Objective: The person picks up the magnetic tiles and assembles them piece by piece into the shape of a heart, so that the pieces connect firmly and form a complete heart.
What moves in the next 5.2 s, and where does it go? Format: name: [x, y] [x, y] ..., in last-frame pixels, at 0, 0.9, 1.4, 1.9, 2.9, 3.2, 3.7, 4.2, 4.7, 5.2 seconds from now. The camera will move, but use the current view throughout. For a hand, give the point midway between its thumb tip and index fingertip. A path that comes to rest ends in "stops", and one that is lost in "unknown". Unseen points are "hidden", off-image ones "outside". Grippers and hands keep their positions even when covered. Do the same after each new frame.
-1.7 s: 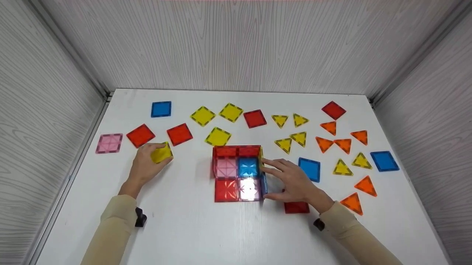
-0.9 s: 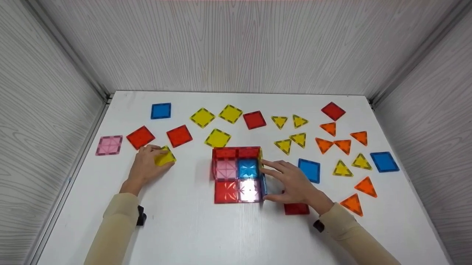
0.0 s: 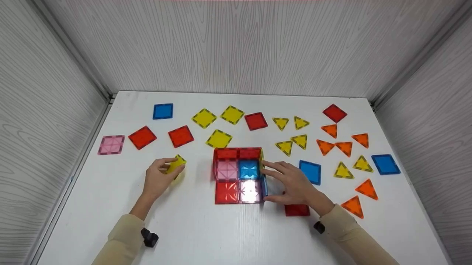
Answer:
yellow square tile: [176, 165] [196, 184] [207, 188] [214, 188] [215, 187] [215, 183] [214, 172] [220, 161] [221, 160] [231, 156]
left hand: [178, 158] [197, 171] [207, 176] [213, 178] [214, 184] [213, 182] [208, 169] [211, 155] [211, 153] [221, 147]
right hand: [258, 181] [258, 181] [258, 181] [258, 181] [255, 154] [259, 157] [265, 170] [267, 186] [269, 190] [265, 198]

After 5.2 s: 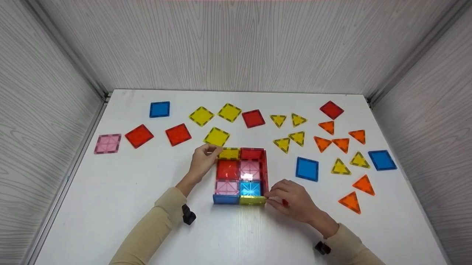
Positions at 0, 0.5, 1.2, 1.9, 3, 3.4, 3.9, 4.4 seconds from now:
yellow square tile: [217, 138] [217, 138] [217, 137] [217, 138] [200, 151] [208, 163] [215, 163] [215, 163]
left hand: [219, 144] [213, 140] [221, 129] [222, 132] [202, 139] [208, 149] [213, 151] [200, 140]
right hand: [263, 195] [259, 181] stops

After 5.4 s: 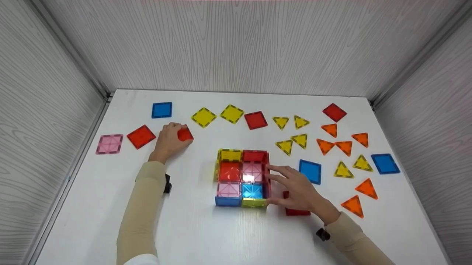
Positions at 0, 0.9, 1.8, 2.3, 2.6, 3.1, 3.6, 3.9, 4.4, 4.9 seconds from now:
red square tile: [181, 135] [184, 146] [203, 183] [211, 190] stops
left hand: [186, 130] [185, 139] [203, 169] [212, 176] [215, 174] [209, 170] [182, 152] [166, 142] [148, 133] [147, 134]

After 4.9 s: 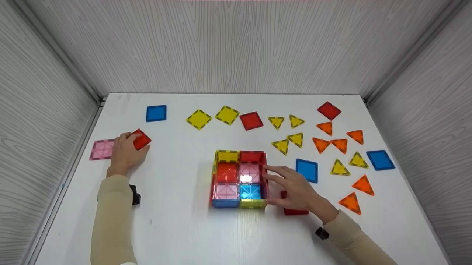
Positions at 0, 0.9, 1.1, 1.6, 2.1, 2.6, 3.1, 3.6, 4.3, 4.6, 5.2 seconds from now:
red square tile: [138, 140] [161, 138] [172, 137] [198, 141] [220, 152] [227, 161] stops
left hand: [142, 138] [161, 138] [171, 138] [199, 142] [221, 155] [228, 164] [226, 165] [217, 160] [142, 141] [117, 143] [109, 147]

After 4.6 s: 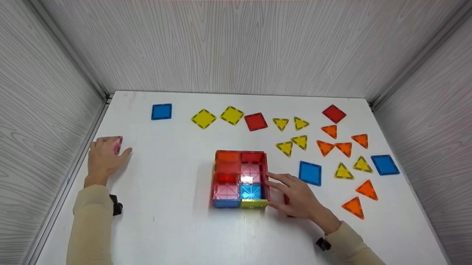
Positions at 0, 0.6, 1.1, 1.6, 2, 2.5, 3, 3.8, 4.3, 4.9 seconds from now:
pink square tile: [109, 146] [109, 145] [114, 146] [135, 141] [158, 135] [190, 133] [219, 138] [251, 157] [254, 162] [254, 163]
left hand: [122, 140] [114, 143] [114, 145] [135, 138] [158, 134] [189, 133] [218, 140] [248, 160] [250, 165] [249, 164]

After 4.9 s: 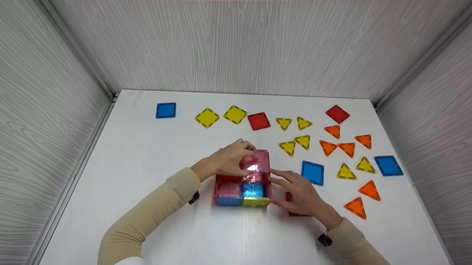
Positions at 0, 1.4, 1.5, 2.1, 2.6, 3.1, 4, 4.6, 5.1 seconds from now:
blue square tile: [166, 110] [166, 110] [166, 110] [166, 110] [170, 119] [173, 123] [188, 132] [220, 159] [232, 185]
left hand: [252, 163] [178, 122] [177, 120] [174, 118] [175, 126] [172, 120] [187, 132] [219, 162] [231, 186]

